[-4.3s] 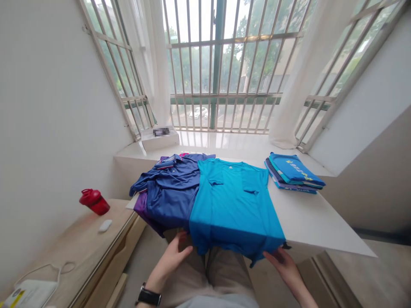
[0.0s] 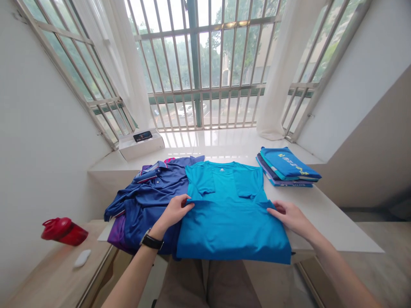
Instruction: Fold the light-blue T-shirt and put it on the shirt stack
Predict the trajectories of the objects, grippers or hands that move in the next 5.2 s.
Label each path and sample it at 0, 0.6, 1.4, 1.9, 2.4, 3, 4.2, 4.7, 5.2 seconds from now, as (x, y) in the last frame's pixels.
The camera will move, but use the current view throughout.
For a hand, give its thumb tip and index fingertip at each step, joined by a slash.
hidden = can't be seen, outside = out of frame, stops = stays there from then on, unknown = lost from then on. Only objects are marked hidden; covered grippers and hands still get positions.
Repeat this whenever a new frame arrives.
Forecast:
light-blue T-shirt: (231, 214) (230, 211) (229, 212) (229, 212) (230, 196) (229, 192) (230, 193) (231, 193) (231, 197)
left hand: (196, 205)/(193, 205) (194, 197)/(194, 195) (210, 196)/(206, 183) (206, 186)/(205, 176) (191, 170)/(192, 169) (187, 171)/(188, 170) (191, 170)/(187, 168) (190, 167)/(189, 165) (191, 164)/(191, 162)
right hand: (267, 211)/(267, 211) (260, 199)/(263, 200) (242, 193)/(243, 183) (231, 194)/(233, 185) (193, 170)/(193, 172) (196, 168)/(195, 171) (196, 168)/(195, 171) (194, 172)/(195, 172) (196, 173)/(198, 173)

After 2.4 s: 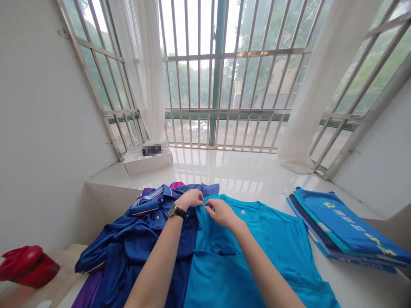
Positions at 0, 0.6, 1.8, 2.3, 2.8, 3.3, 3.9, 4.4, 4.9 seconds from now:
left hand: (201, 204)/(202, 202) (197, 204)/(198, 203) (201, 204)/(197, 201) (201, 200)/(199, 197) (203, 196)/(203, 193) (217, 192)/(212, 197) (214, 192)/(216, 196) (212, 197)/(212, 199) (208, 201)/(209, 199)
right hand: (206, 208)/(204, 209) (208, 203)/(206, 207) (209, 203)/(207, 207) (206, 209)/(207, 209) (208, 210)/(210, 211) (212, 204)/(213, 211) (211, 198)/(210, 202) (210, 201)/(214, 200) (212, 201)/(212, 204)

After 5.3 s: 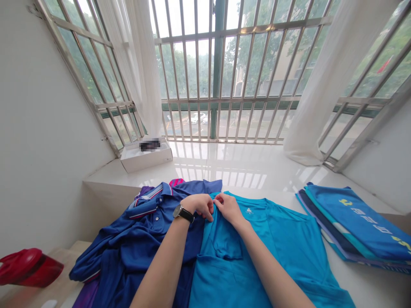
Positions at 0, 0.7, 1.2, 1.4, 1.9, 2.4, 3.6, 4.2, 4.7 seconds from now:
light-blue T-shirt: (263, 257) (263, 257) (263, 257) (264, 257) (263, 260) (262, 266) (264, 281) (262, 276) (262, 276)
left hand: (211, 223)/(210, 216) (213, 226)/(211, 216) (212, 227)/(211, 216) (213, 218)/(213, 212) (212, 206)/(216, 203) (212, 206)/(215, 203) (217, 202)/(219, 199) (277, 219)/(272, 215) (271, 214)/(270, 211)
right hand: (215, 200)/(214, 201) (217, 206)/(214, 201) (216, 206)/(214, 202) (217, 206)/(214, 203) (221, 198)/(217, 195) (312, 223)/(312, 224) (311, 222)/(300, 219) (315, 222)/(306, 218) (308, 217)/(304, 215)

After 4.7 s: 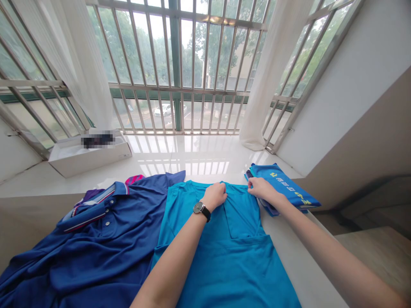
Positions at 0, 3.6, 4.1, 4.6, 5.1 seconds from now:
light-blue T-shirt: (218, 246) outside (237, 286) (231, 266) (234, 266)
left hand: (225, 194)/(225, 192) outside (170, 230)/(169, 234) (171, 215)/(168, 222) (173, 216)/(169, 220)

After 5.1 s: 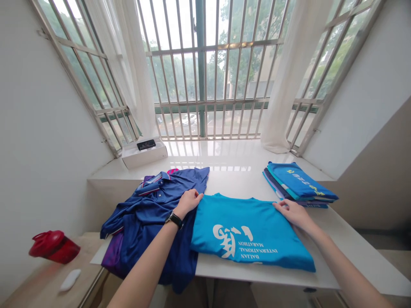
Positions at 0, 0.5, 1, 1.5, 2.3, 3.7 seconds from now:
left hand: (202, 194)/(198, 198) (201, 197)/(199, 197) (201, 198)/(201, 198) (202, 198)/(201, 199) (202, 198)/(201, 199) (221, 221)/(212, 203)
right hand: (273, 203)/(278, 209) (275, 204)/(278, 208) (276, 205)/(278, 205) (275, 209)/(277, 207) (279, 206)/(282, 203) (264, 231)/(269, 210)

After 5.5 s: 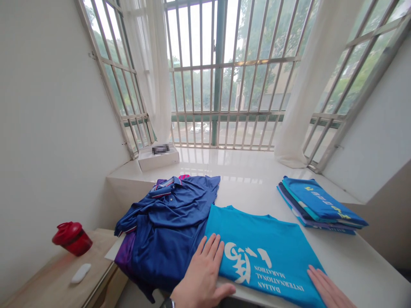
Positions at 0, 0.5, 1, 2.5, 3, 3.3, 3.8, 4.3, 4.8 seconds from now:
light-blue T-shirt: (260, 252) (265, 272) (305, 288) (248, 230) (254, 234) (248, 224) (248, 225) (247, 232) (244, 227)
left hand: (234, 292)/(228, 244) (217, 288)/(228, 268) (217, 259)/(222, 253) (243, 242)/(231, 221) (266, 278)/(250, 242) (252, 254)/(241, 226) (249, 258)/(240, 228) (245, 229)/(241, 212) (240, 209)/(232, 194)

